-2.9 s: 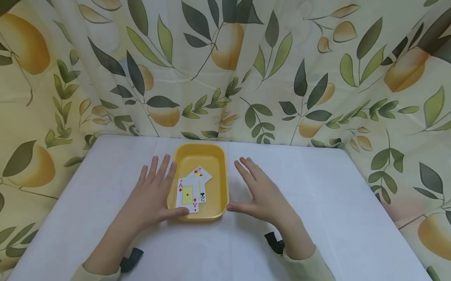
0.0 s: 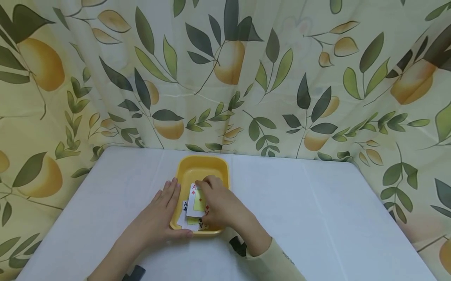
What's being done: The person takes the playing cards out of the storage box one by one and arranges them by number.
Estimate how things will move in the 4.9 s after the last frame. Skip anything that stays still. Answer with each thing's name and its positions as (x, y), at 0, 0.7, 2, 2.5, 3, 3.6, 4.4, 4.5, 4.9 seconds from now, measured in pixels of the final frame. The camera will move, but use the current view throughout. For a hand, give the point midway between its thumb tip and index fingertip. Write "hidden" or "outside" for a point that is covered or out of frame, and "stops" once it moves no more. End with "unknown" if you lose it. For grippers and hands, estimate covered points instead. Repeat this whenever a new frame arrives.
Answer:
ace of diamonds card: (199, 201) (228, 181) (242, 182) stops
right hand: (207, 200) (236, 179) (250, 181) (249, 184) (240, 174) (206, 200) (201, 218) stops

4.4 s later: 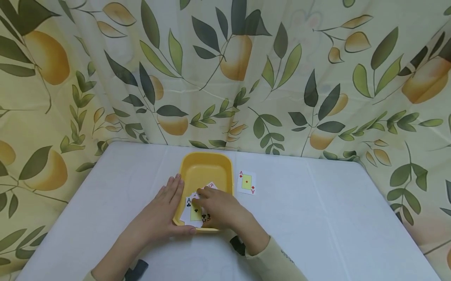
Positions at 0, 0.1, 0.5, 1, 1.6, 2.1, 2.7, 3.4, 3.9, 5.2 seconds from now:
ace of clubs card: (196, 212) (196, 212) (197, 212) (199, 211) (199, 207) (202, 198) (234, 178) (260, 170) (266, 178) (268, 182)
right hand: (204, 215) (204, 216) (206, 215) (207, 216) (205, 214) (208, 199) (239, 177) (266, 170) (273, 177) (234, 174)

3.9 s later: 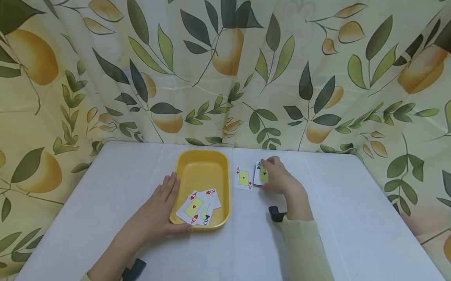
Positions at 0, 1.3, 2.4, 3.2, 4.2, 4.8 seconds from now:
ace of hearts card: (193, 208) (193, 208) (192, 206) (194, 205) (195, 205) (203, 192)
right hand: (270, 173) (230, 171) (202, 213) (202, 211) (201, 207) (210, 192)

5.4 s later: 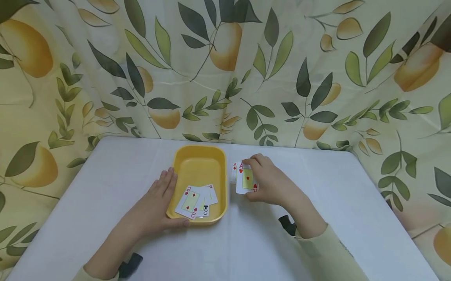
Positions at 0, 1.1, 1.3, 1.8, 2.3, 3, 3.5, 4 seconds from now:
ace of clubs card: (260, 174) (260, 174) (260, 174) (260, 174) (260, 174) (253, 167) stops
ace of hearts card: (247, 179) (283, 179) (283, 178) (282, 178) (282, 177) (272, 168) stops
right hand: (252, 178) (288, 178) (288, 177) (270, 178) (252, 188) (252, 178) (241, 176) (199, 203)

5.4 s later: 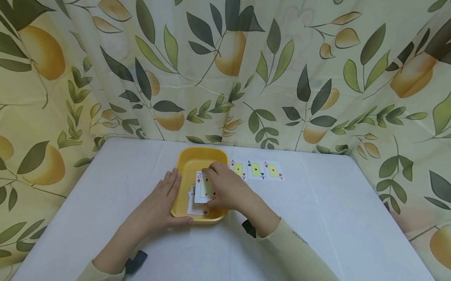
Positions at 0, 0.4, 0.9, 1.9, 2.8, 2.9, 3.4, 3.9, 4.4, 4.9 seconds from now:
two of diamonds card: (206, 187) (221, 183) (240, 182) (240, 193) (237, 192) stops
right hand: (211, 189) (226, 184) (245, 182) (245, 194) (247, 187) (246, 184) (228, 185) (211, 195) (207, 201) (206, 201)

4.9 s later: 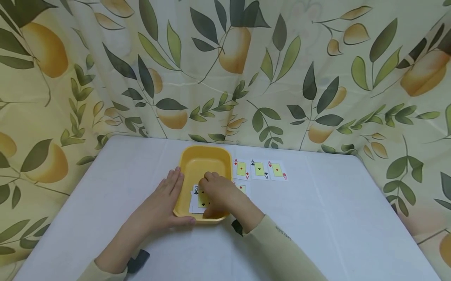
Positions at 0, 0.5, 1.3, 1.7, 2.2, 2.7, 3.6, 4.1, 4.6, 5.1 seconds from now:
two of clubs card: (204, 198) (206, 193) (244, 188) (256, 192) (264, 193) (264, 194) (264, 195) (260, 194) stops
right hand: (209, 201) (212, 194) (250, 190) (262, 193) (269, 193) (269, 194) (269, 196) (250, 187) (221, 191) (209, 200)

